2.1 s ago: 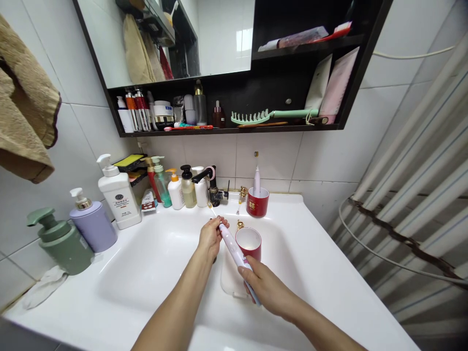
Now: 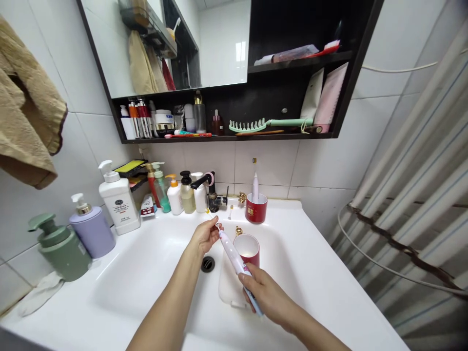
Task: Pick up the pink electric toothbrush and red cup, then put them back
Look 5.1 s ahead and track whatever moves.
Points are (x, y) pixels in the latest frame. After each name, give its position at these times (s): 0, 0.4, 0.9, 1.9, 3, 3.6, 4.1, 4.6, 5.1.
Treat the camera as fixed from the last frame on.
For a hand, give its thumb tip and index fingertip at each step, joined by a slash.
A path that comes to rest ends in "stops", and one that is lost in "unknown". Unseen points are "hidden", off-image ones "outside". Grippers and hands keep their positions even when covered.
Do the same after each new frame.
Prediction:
pink electric toothbrush with cartoon print: (238, 265) (239, 265) (240, 263) (249, 232) (294, 200) (293, 193) (291, 196) stops
pink and blue electric toothbrush: (255, 190) (255, 190) (255, 190) (255, 190) (255, 190) (258, 185) (252, 220) (243, 239) (255, 281)
red cup with gold ornament: (248, 253) (248, 253) (248, 253) (245, 259) (292, 232) (290, 216) stops
red cup with gold ornament: (255, 209) (255, 209) (255, 209) (255, 209) (255, 209) (263, 209) (255, 246) (249, 267) (247, 255)
white toothbrush head with yellow bristles: (211, 215) (213, 214) (219, 211) (250, 179) (296, 171) (295, 168) stops
white toothbrush head with yellow bristles: (254, 165) (254, 165) (254, 165) (254, 165) (254, 165) (257, 165) (252, 188) (240, 203) (233, 214)
left hand: (219, 218)/(217, 221) (222, 220)/(219, 224) (226, 218)/(229, 224) (240, 226)/(240, 223) (291, 229)/(294, 228) (265, 208)/(262, 200) (252, 246)/(251, 241) (246, 272)/(246, 265) (233, 224)/(238, 226)
right hand: (241, 272)/(246, 284) (240, 269)/(245, 282) (240, 266)/(244, 278) (247, 227)/(242, 230) (289, 202)/(287, 210) (294, 192)/(291, 195) (255, 228)/(256, 219) (239, 236)/(240, 240) (246, 256)/(243, 268)

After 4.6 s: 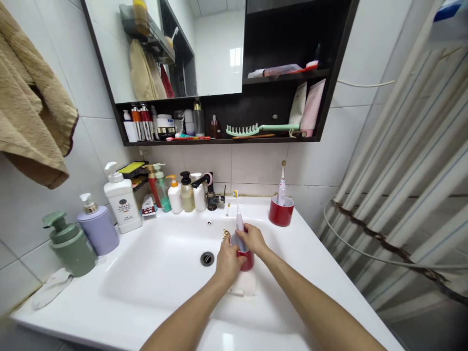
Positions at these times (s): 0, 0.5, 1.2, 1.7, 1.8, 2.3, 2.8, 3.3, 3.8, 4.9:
pink and blue electric toothbrush: (240, 232) (251, 264) (241, 257) (239, 253) (239, 252) (246, 253) (255, 236) (254, 239) (242, 257) (243, 253)
red cup with gold ornament: (246, 256) (245, 243) stops
white toothbrush head with yellow bristles: (237, 200) (231, 208) (217, 215) (214, 213) (215, 213) (219, 210) (227, 206) (234, 202) (218, 211) (219, 208)
left hand: (244, 261)/(243, 255) (232, 218)/(236, 220) (224, 223)/(225, 223) (222, 222)/(224, 222) (222, 222)/(223, 222) (224, 217)/(226, 218) unknown
right hand: (237, 230)/(238, 233) (243, 243)/(242, 254) (240, 256)/(239, 263) (238, 256)/(238, 263) (239, 256)/(239, 265) (245, 255)/(242, 262) (249, 245)/(246, 252) (250, 245)/(245, 251) (240, 258)/(238, 264) (239, 253)/(238, 262)

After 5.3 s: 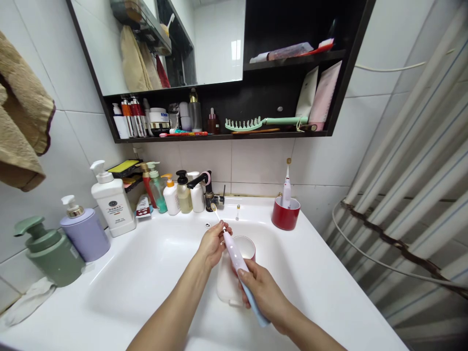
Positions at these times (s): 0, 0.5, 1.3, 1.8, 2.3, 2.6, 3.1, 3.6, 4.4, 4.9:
pink electric toothbrush with cartoon print: (286, 194) (286, 194) (286, 194) (286, 194) (286, 194) (286, 194) (286, 194) (279, 211) (269, 235) (234, 236)
pink and blue electric toothbrush: (244, 274) (243, 275) (242, 227) (247, 221) (257, 187) stops
red cup with gold ornament: (285, 214) (285, 214) (285, 214) (285, 214) (285, 214) (285, 214) (285, 214) (275, 233) (259, 264) (241, 263)
red cup with gold ornament: (246, 253) (246, 253) (244, 266) (252, 250) (256, 209) stops
white toothbrush head with yellow bristles: (288, 167) (288, 167) (288, 167) (288, 167) (288, 167) (288, 167) (288, 167) (283, 180) (277, 198) (219, 197)
white toothbrush head with yellow bristles: (216, 213) (220, 215) (249, 187) (247, 190) (259, 163) stops
left hand: (224, 221)/(226, 226) (228, 223)/(230, 229) (239, 255)/(241, 245) (245, 249)/(248, 248) (256, 207)/(260, 207) (254, 201)/(254, 188) (275, 189)/(259, 171) (251, 193)/(266, 220) (267, 235)/(262, 222) (230, 231)/(231, 225)
right hand: (238, 267)/(236, 275) (240, 264)/(239, 275) (239, 225)/(239, 230) (245, 222)/(243, 223) (260, 197)/(261, 191) (264, 195)/(268, 184) (281, 193)/(291, 169) unknown

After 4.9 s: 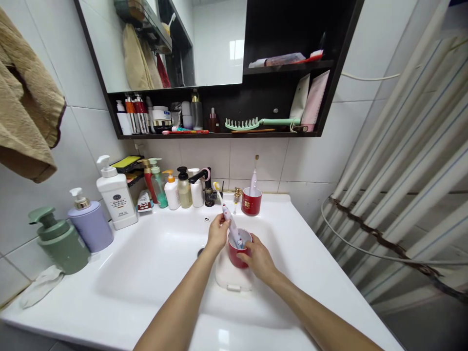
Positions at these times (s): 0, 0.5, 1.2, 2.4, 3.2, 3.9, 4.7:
pink electric toothbrush with cartoon print: (233, 228) (239, 231) (231, 245) (245, 232) (251, 229) (233, 244) (237, 248)
white toothbrush head with yellow bristles: (219, 192) (215, 189) (209, 209) (227, 199) (220, 202) (210, 207) (217, 207)
left hand: (230, 222)/(230, 217) (229, 214)/(230, 214) (215, 214)/(216, 214) (231, 206)/(228, 205) unknown
right hand: (241, 254)/(241, 254) (245, 243)/(242, 234) (238, 256)/(237, 261) (250, 242)/(246, 245) (255, 238)/(249, 238) (239, 256)/(236, 259) (239, 259)/(236, 258)

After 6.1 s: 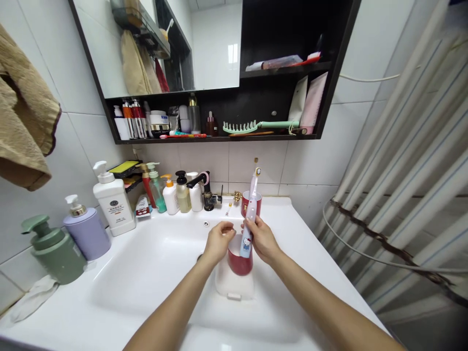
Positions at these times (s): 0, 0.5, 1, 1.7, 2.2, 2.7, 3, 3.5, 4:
pink electric toothbrush with cartoon print: (249, 222) (245, 234) (289, 193) (281, 190) (276, 192) stops
pink and blue electric toothbrush: (253, 183) (253, 183) (253, 183) (256, 185) (251, 216) (248, 233) (248, 230) (258, 246) (242, 261)
red cup with gold ornament: (240, 257) (247, 265) (289, 222) (278, 212) stops
red cup with gold ornament: (252, 205) (252, 205) (252, 205) (257, 206) (252, 240) (246, 261) (243, 257) (246, 248) (246, 248)
white toothbrush head with yellow bristles: (257, 178) (247, 201) (294, 167) (282, 166) (275, 167) stops
white toothbrush head with yellow bristles: (256, 162) (256, 162) (256, 162) (258, 164) (254, 186) (249, 201) (254, 199) (239, 194) (218, 213)
left hand: (237, 234)/(236, 228) (243, 261)/(246, 262) (285, 217)/(289, 218) (261, 205)/(262, 196) (249, 241)/(252, 241) (239, 262)/(243, 263) (230, 253)/(236, 254) (232, 229)/(237, 225) (226, 221)/(228, 222)
right hand: (245, 221)/(243, 222) (242, 231)/(241, 237) (284, 195)/(283, 200) (279, 191)/(278, 193) (251, 217)/(251, 214) (245, 236)/(245, 238) (246, 232)/(245, 234) (252, 235)/(249, 237) (239, 257)/(238, 266)

